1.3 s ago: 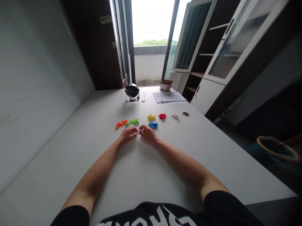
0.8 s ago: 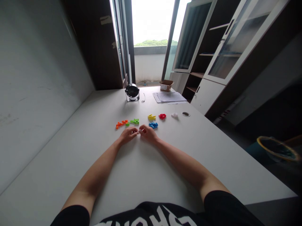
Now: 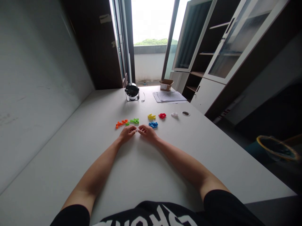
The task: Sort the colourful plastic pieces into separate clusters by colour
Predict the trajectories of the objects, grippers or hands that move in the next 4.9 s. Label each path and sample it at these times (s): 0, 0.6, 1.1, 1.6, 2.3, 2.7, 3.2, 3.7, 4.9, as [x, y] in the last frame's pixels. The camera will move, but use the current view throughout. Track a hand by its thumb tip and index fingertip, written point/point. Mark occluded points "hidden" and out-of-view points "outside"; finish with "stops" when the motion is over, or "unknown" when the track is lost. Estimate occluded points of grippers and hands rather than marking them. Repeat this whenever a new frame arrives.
white plastic piece: [137, 130] [138, 128] [162, 108] [173, 114] stops
left hand: [136, 131]/[137, 131] [134, 131]/[137, 128] [134, 131]/[137, 129] [134, 131]/[137, 129] [134, 131]/[137, 130] [134, 131]/[137, 131] [127, 126]/[129, 126] unknown
right hand: [138, 131]/[139, 130] [139, 130]/[139, 128] [163, 109]/[164, 108] [174, 112]/[175, 110] [174, 114]/[177, 112] [174, 114]/[177, 111] [162, 116]/[161, 115] [136, 127]/[134, 122] [136, 135]/[135, 132]

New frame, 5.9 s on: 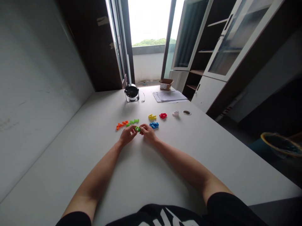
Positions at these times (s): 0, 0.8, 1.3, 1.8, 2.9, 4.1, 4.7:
green plastic piece: [138, 129] [137, 129] [138, 128] [138, 128] [164, 121] [165, 124] [165, 124]
green plastic piece: [128, 125] [128, 125] [128, 125] [128, 125] hidden [136, 130] [136, 132]
left hand: [137, 131]/[138, 130] [137, 130]/[137, 130] [136, 130]/[137, 126] [138, 130]/[138, 131] [129, 127]/[130, 126] [134, 130]/[135, 128] [135, 133]/[137, 131]
right hand: [140, 127]/[139, 128] [138, 131]/[137, 128] [140, 130]/[140, 127] [141, 127]/[141, 129] [163, 123]/[165, 122] [142, 135]/[141, 134] [142, 136]/[141, 133]

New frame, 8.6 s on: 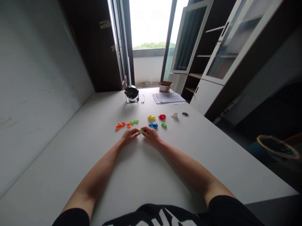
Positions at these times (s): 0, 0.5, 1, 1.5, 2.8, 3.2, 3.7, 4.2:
green plastic piece: [141, 131] [141, 132] [141, 131] [140, 131] [164, 122] [165, 125] stops
right hand: [142, 132]/[141, 131] [142, 133]/[141, 130] [142, 132]/[141, 130] [142, 134]/[140, 130] [163, 123]/[165, 121] [163, 128]/[164, 125] stops

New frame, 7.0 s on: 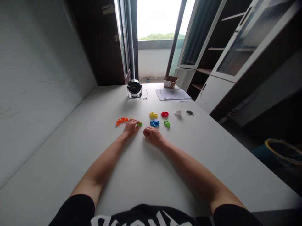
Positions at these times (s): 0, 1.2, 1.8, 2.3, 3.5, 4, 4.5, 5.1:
green plastic piece: [140, 124] [144, 130] [144, 128] [144, 128] [145, 129] [145, 128] [146, 127] [164, 123]
left hand: [139, 126]/[142, 125] [143, 130]/[144, 129] [143, 128]/[145, 129] [143, 129]/[143, 132] [143, 130]/[144, 129] stops
right hand: [146, 134]/[144, 135] [146, 131]/[146, 130] [148, 129]/[145, 127] [147, 130]/[144, 126] [147, 129]/[147, 130] [149, 130]/[146, 126] [150, 129]/[148, 127] [164, 124]/[166, 124]

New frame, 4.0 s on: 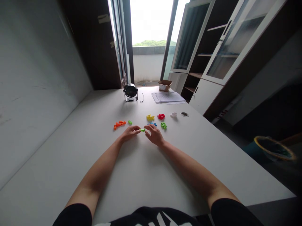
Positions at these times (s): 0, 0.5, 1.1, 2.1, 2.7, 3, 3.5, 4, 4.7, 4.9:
green plastic piece: [143, 131] [144, 130] [161, 125] stops
green plastic piece: [130, 122] [130, 122] [130, 122] [130, 122] [131, 123] [134, 128] [139, 129] [145, 131] stops
left hand: [141, 131]/[141, 131] [141, 131]/[142, 131] [140, 132]/[142, 132] [138, 129]/[139, 129] [131, 127]/[134, 120] [131, 129]/[137, 123] [138, 130]/[140, 128] [143, 131]/[142, 130] stops
right hand: [146, 132]/[144, 129] [147, 131]/[146, 130] [161, 126]/[163, 126] [161, 126]/[161, 124] [150, 130]/[149, 132] [146, 136]/[144, 137] [146, 135]/[144, 135] [146, 133]/[145, 131] stops

